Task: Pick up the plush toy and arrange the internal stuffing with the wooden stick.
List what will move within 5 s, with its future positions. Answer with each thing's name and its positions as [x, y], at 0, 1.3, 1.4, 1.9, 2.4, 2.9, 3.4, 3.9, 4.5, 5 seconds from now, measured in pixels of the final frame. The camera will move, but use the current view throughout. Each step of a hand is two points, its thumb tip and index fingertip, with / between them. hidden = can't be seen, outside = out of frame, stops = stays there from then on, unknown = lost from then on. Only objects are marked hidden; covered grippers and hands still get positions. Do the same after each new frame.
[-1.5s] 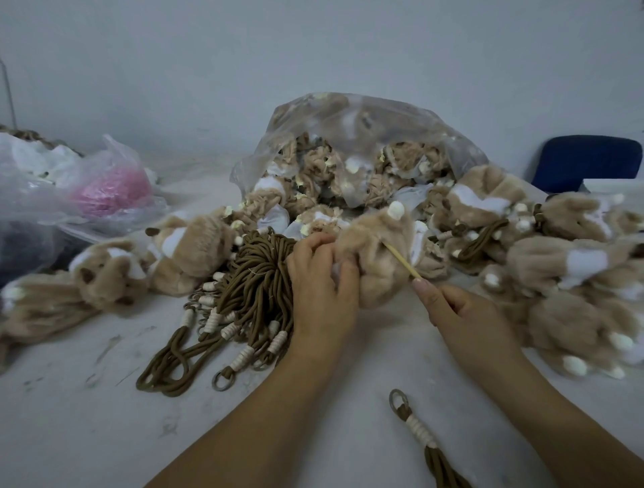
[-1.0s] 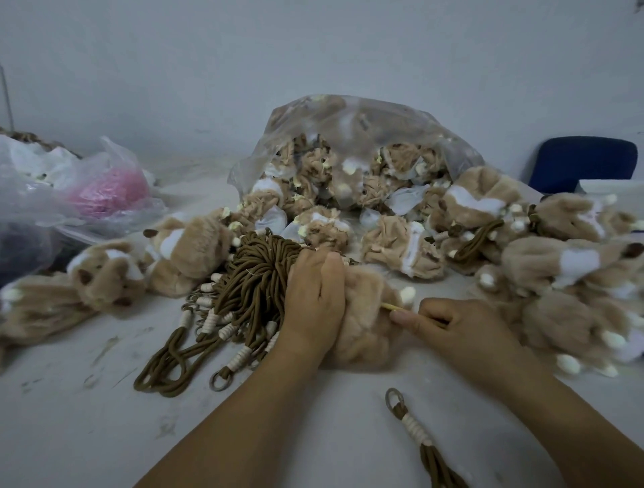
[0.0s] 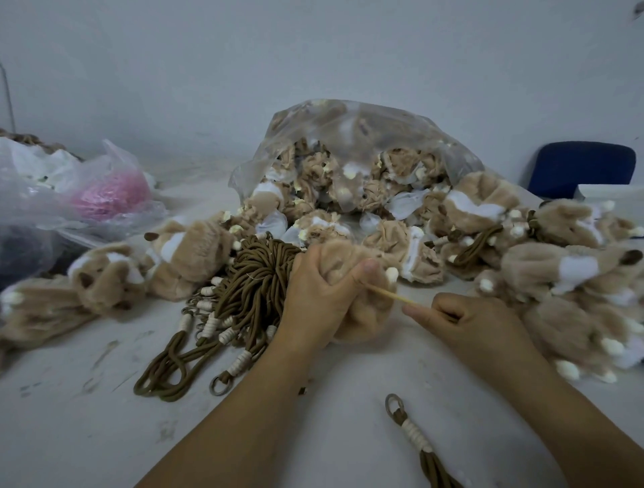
tan and white plush toy: [358, 290] [380, 290] [382, 292] [373, 296] [364, 296] [372, 296] [364, 285] [386, 291] [368, 288] [385, 298]
thin wooden stick: [394, 296] [406, 287] [406, 287] [404, 292] [399, 291] [404, 289] [398, 280] [405, 287] [402, 286] [411, 293]
left hand: [377, 264]/[350, 253] [374, 275]/[382, 263] [377, 277]/[385, 266] [366, 253]/[365, 262] [357, 258]/[357, 256] [362, 257]/[358, 240] [349, 256]/[359, 260] [378, 265]/[390, 282] [358, 259]/[360, 264] [376, 269]/[379, 279]
right hand: [410, 308]/[456, 325] [409, 299]/[448, 325] [408, 299]/[446, 325] [407, 302]/[442, 327] [407, 301]/[452, 328] [405, 299]/[451, 329] [410, 294]/[449, 330] [410, 297]/[435, 325] [410, 298]/[453, 331] [412, 303]/[448, 335]

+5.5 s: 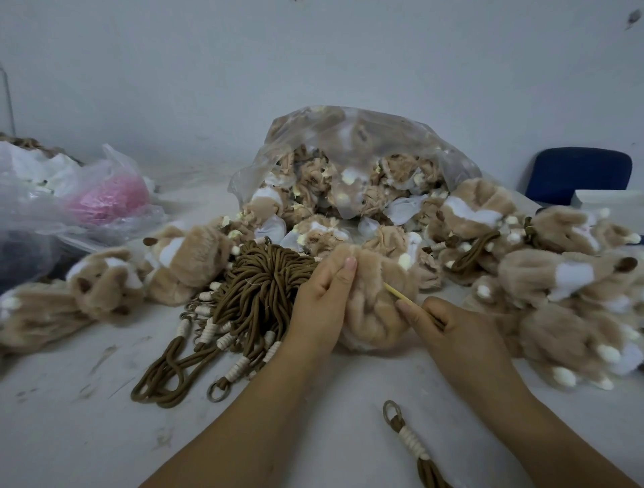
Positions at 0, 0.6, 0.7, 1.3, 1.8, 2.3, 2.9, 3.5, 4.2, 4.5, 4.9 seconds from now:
tan and white plush toy: [374, 300] [385, 301] [384, 301] [367, 299] [387, 305] [377, 300] [372, 299] [361, 312] [358, 317] [353, 319] [372, 336]
thin wooden stick: [401, 296] [404, 295] [402, 294] [390, 294] [399, 297] [392, 295] [396, 287] [395, 289] [383, 308] [382, 294] [402, 306]
left hand: [358, 261]/[366, 256] [371, 274]/[380, 291] [370, 270]/[386, 287] [327, 249]/[354, 245] [363, 262]/[385, 278] [344, 256]/[369, 252] [339, 257]/[360, 263] [317, 248]/[347, 261] [331, 251]/[343, 280] [328, 251]/[351, 286] [350, 265]/[385, 295]
right hand: [404, 307]/[439, 338] [406, 305]/[428, 333] [405, 304]/[423, 326] [402, 306]/[433, 339] [403, 305]/[417, 334] [404, 306]/[411, 338] [418, 298]/[426, 324] [414, 300]/[430, 323] [397, 315]/[402, 342] [402, 305]/[426, 333] [402, 308]/[425, 331]

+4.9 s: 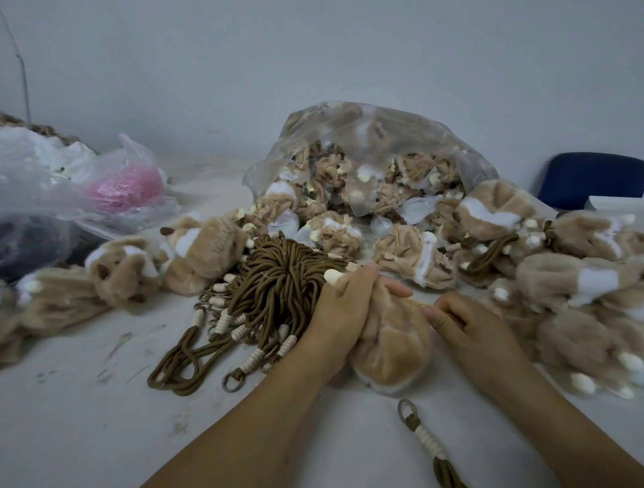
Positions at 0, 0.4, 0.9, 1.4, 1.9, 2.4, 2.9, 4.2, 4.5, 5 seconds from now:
tan and white plush toy: [388, 334] [385, 324] [376, 265] [348, 251] [342, 255] [385, 253] [375, 271] [383, 268] [371, 267] [386, 276]
thin wooden stick: [419, 306] [418, 303] [422, 277] [410, 283] [402, 290] [428, 280] [409, 277] [427, 294] [421, 284] [431, 296]
left hand: [368, 262]/[403, 294] [376, 258]/[399, 278] [348, 282]/[361, 262] [314, 265]/[338, 249] [323, 257]/[334, 242] [352, 252]/[359, 232] [364, 267]/[394, 280] [365, 250]/[355, 239] [343, 233]/[358, 234] [388, 268]/[381, 259]
right hand: [419, 307]/[441, 332] [424, 306]/[436, 333] [442, 291]/[453, 320] [434, 299]/[461, 334] [431, 307]/[472, 337] [440, 294]/[477, 333] [430, 300]/[468, 331] [431, 300]/[470, 333] [434, 300]/[467, 332] [434, 302]/[473, 333]

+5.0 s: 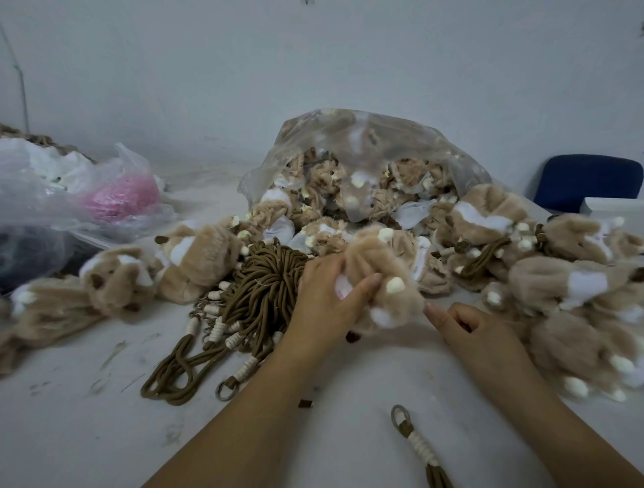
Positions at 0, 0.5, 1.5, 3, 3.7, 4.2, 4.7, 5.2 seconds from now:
tan and white plush toy: [378, 282] [369, 280] [381, 291] [371, 304] [389, 309] [380, 330] [399, 283] [347, 278]
thin wooden stick: [424, 301] [415, 308] hidden [415, 315] hidden hidden hidden [397, 309]
left hand: [380, 274]/[373, 264] [364, 261]/[347, 267] [374, 265]/[387, 269] [357, 263]/[373, 285] [367, 266]/[382, 281] [369, 275]/[370, 305] [375, 278]/[375, 274] [312, 232]/[326, 243]
right hand: [426, 307]/[466, 337] [421, 311]/[467, 337] [416, 314]/[450, 341] [418, 318]/[461, 342] [416, 310]/[456, 341] [413, 318]/[464, 342] [436, 295]/[458, 338] [414, 316]/[456, 345]

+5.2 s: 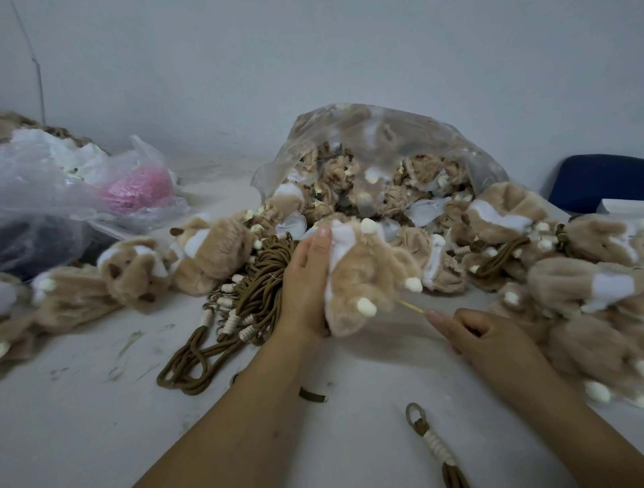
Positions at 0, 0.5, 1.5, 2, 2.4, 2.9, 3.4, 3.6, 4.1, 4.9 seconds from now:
tan and white plush toy: [362, 274] [374, 287] [392, 289] [385, 277] [407, 277] [389, 260] [397, 264] [401, 271] [386, 260] [406, 278]
thin wooden stick: [413, 307] [415, 312] [428, 309] [422, 299] [435, 307] [429, 297] [430, 300] [428, 298] [422, 294] hidden
left hand: [329, 226]/[341, 238] [345, 238]/[357, 243] [371, 272]/[369, 278] [382, 267]/[369, 238] [385, 268]/[393, 267] [370, 257]/[366, 256] [382, 248]/[368, 271] [367, 250]/[386, 259] [364, 248]/[367, 229] [392, 267]/[403, 260]
right hand: [431, 314]/[472, 344] [427, 318]/[472, 348] [437, 313]/[484, 350] [435, 310]/[480, 341] [441, 309]/[478, 341] [442, 304]/[480, 341] [437, 307]/[475, 339] [438, 307]/[472, 341] [438, 306]/[477, 341] [428, 312]/[466, 349]

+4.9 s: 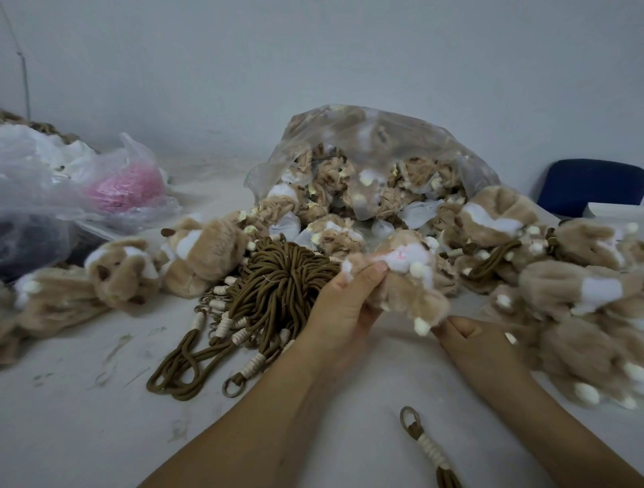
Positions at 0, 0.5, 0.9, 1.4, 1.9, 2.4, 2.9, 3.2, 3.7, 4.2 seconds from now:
tan and white plush toy: [401, 282] [391, 272] [408, 291] [393, 290] [392, 295] [398, 272] [385, 264] [403, 269] [395, 299] [390, 293]
thin wooden stick: hidden hidden hidden hidden hidden hidden [402, 304] [407, 305] [416, 307] [414, 303]
left hand: [387, 271]/[398, 263] [369, 261]/[383, 270] [388, 274]/[401, 277] [370, 259]/[389, 283] [359, 256]/[385, 279] [359, 252]/[378, 277] [362, 250]/[385, 255] [382, 260]/[394, 272] [364, 264]/[379, 275] [360, 266]/[365, 267]
right hand: [423, 315]/[460, 352] [433, 313]/[478, 342] [437, 316]/[480, 344] [422, 314]/[461, 357] [422, 321]/[470, 356] [416, 316]/[459, 352] [413, 313]/[458, 351] [410, 310]/[433, 362] [427, 313]/[471, 352] [427, 312]/[460, 351]

